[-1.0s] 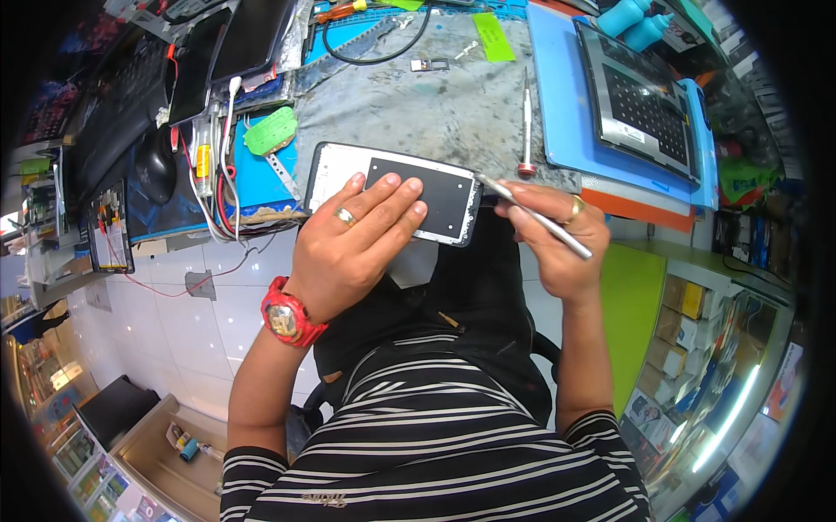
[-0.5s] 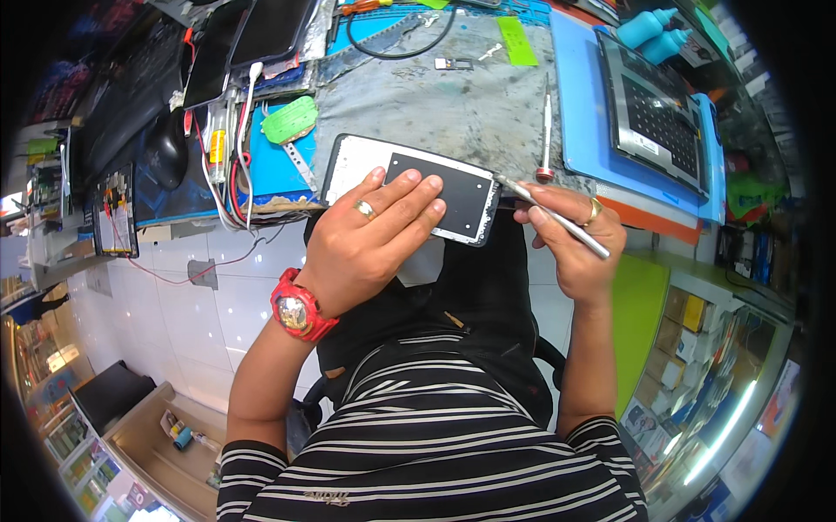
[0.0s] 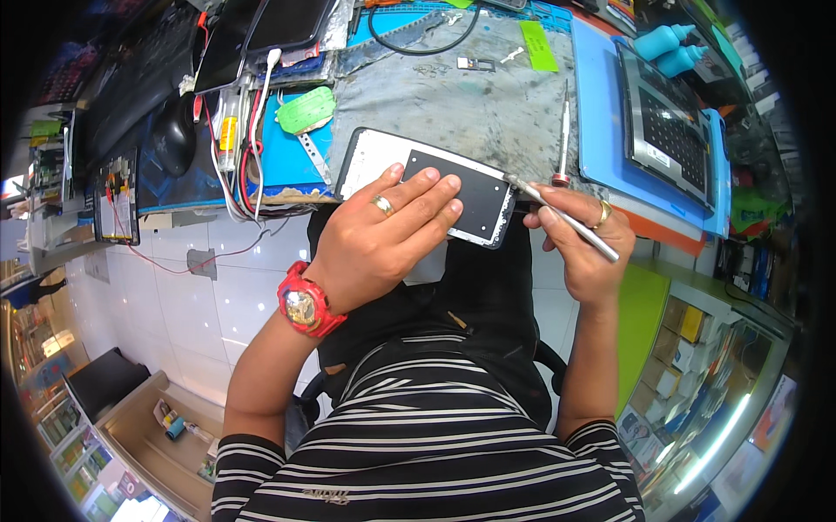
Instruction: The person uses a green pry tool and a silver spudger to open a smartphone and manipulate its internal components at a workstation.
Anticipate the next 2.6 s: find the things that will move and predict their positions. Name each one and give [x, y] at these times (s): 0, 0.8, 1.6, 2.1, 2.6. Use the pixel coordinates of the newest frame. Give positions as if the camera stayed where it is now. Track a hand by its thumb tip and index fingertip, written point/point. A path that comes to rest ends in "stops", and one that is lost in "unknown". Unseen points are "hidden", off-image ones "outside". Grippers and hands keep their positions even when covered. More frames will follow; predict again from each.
silver metal scraper tool: [564, 218] [547, 207] [531, 198] [503, 186] [485, 176]
right hand: [539, 210]/[535, 191] [519, 203]/[516, 180] [503, 195]/[502, 174] [486, 189]/[484, 167] [465, 177]/[461, 156]

